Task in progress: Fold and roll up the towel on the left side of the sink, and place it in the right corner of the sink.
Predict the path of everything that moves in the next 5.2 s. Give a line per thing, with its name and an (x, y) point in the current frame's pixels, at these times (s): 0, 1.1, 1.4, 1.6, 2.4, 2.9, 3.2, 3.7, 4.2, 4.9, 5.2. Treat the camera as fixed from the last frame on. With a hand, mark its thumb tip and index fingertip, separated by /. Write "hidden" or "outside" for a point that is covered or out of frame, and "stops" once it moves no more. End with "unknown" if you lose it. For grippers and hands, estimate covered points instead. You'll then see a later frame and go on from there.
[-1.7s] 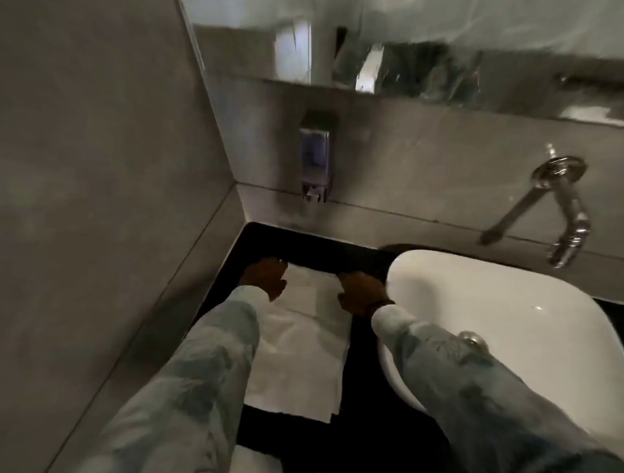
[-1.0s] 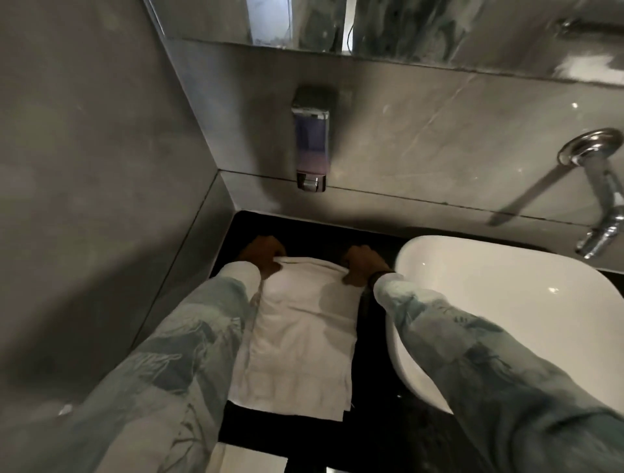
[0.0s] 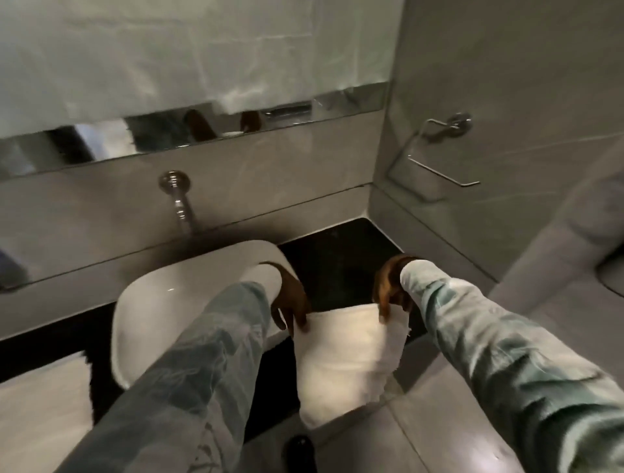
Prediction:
white hand towel: (346, 361) (360, 296) (360, 299) (360, 300) (360, 303) (361, 301) (360, 303) (366, 304) (364, 308) (360, 321) (363, 327)
left hand: (300, 327)/(304, 325) (336, 249)/(334, 254) (334, 251)/(337, 250) (333, 256)/(339, 251) (333, 266)/(339, 259) (338, 267)/(341, 259) (338, 277)/(339, 268) (340, 289)/(341, 279) (345, 300)/(346, 287) (340, 320)/(347, 302) (341, 332)/(348, 315)
right hand: (385, 319)/(387, 312) (380, 252)/(380, 255) (379, 257)/(378, 254) (385, 267)/(380, 258) (378, 273)/(379, 267) (382, 272)/(382, 273) (378, 278)/(376, 274) (378, 284)/(378, 276) (382, 313)/(377, 305) (374, 329)/(374, 320) (378, 338)/(374, 318)

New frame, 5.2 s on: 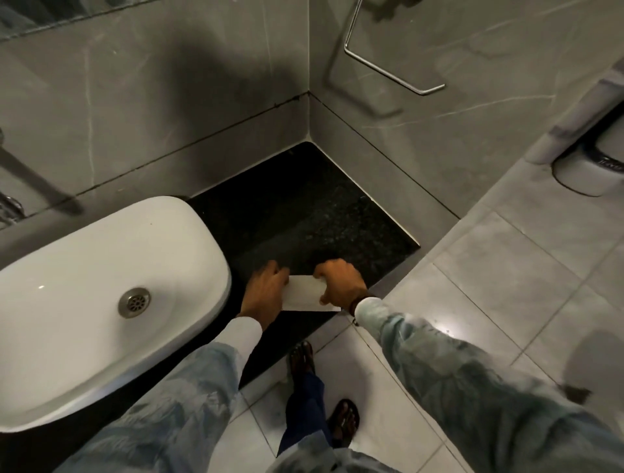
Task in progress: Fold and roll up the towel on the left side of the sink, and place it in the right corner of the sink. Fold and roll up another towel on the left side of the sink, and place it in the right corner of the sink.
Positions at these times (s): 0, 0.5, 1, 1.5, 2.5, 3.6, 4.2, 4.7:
white hand towel: (303, 293) (302, 298) (311, 175) (313, 162) stops
white hand towel: hidden hidden hidden hidden outside outside outside (154, 444)
left hand: (279, 299)/(286, 279) (274, 303)/(284, 277) (288, 167)/(296, 160) (294, 154)/(304, 143) (26, 291)/outside outside outside (130, 372)/(141, 352)
right hand: (322, 302)/(317, 276) (321, 309)/(316, 277) (311, 189)/(323, 167) (309, 173)/(324, 154) (86, 273)/(90, 205) outside outside (227, 369)/(228, 351)

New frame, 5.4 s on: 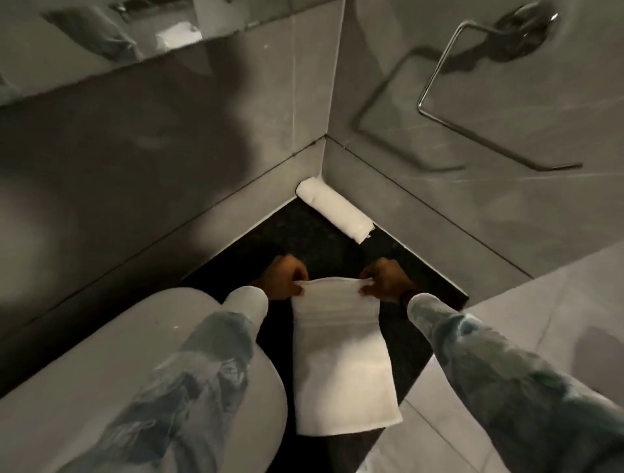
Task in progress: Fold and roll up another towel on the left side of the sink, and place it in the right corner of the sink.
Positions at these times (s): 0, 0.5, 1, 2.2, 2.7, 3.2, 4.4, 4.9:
white hand towel: (342, 357) (340, 349) (340, 352) (353, 329) (351, 337) (352, 341) (367, 393) (370, 395)
left hand: (297, 291)/(302, 285) (303, 286)/(305, 282) (306, 288)/(308, 280) (311, 296)/(320, 279) (312, 304)/(314, 292) (321, 317)/(323, 308) (340, 423)/(334, 380) (336, 408)/(339, 363)
right hand: (362, 294)/(362, 280) (363, 292)/(365, 288) (364, 294)/(363, 285) (381, 291)/(373, 281) (372, 304)/(367, 284) (378, 321)/(368, 310) (397, 395)/(380, 372) (399, 413)/(388, 375)

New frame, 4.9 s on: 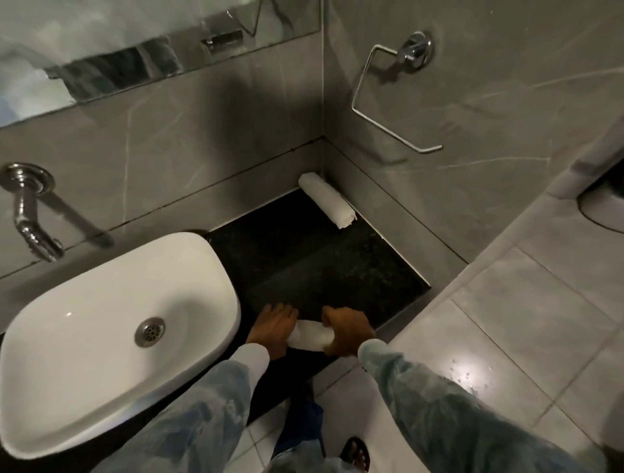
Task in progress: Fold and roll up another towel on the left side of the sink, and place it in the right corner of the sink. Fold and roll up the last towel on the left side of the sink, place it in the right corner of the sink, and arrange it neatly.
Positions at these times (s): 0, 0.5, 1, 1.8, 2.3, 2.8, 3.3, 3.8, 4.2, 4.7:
white hand towel: (310, 335) (306, 209) stops
white hand towel: hidden hidden hidden outside outside outside outside outside (281, 372) (320, 307)
left hand: (281, 340)/(293, 309) (306, 188)/(311, 183) (300, 187)/(302, 182) (162, 279)/(144, 250) outside outside outside (69, 460)/(78, 436) (246, 318)/(254, 309) (298, 248)/(301, 247)
right hand: (326, 350)/(326, 322) (304, 217)/(317, 198) (299, 212)/(312, 196) (208, 261)/(220, 221) outside outside outside (193, 452)/(201, 429) (327, 327)/(328, 315) (358, 260)/(359, 256)

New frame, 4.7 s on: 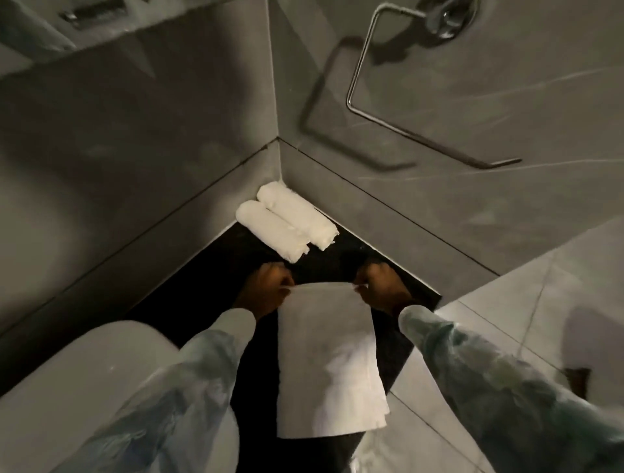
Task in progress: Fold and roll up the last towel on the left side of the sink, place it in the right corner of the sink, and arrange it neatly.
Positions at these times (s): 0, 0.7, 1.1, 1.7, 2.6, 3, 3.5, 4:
white hand towel: (329, 361) (328, 356) (327, 361) (328, 365) (330, 374) (333, 379) (330, 392) (325, 407)
left hand: (283, 294)/(286, 291) (284, 288)/(286, 285) (296, 302)/(295, 299) (288, 318)/(296, 299) (297, 335)/(303, 313) (299, 359)/(304, 340) (304, 380)/(305, 357) (305, 404)/(304, 370)
right hand: (361, 291)/(359, 285) (357, 292)/(360, 284) (369, 309)/(360, 301) (358, 310)/(355, 303) (360, 342)/(353, 332) (361, 348)/(356, 328) (355, 384)/(357, 369) (364, 410)/(358, 390)

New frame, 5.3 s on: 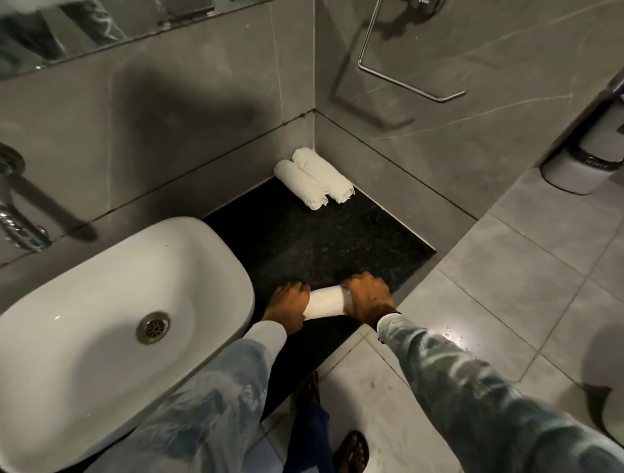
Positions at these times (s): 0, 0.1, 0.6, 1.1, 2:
white hand towel: (326, 302) (327, 301) (283, 213) (279, 190) (286, 190)
left hand: (301, 318)/(306, 288) (297, 314)/(305, 282) (270, 208)/(274, 200) (274, 168)/(271, 171) (297, 202)/(285, 175)
right hand: (346, 306)/(344, 288) (342, 308)/(342, 287) (285, 223)/(298, 210) (279, 200)/(289, 192) (310, 188)/(306, 171)

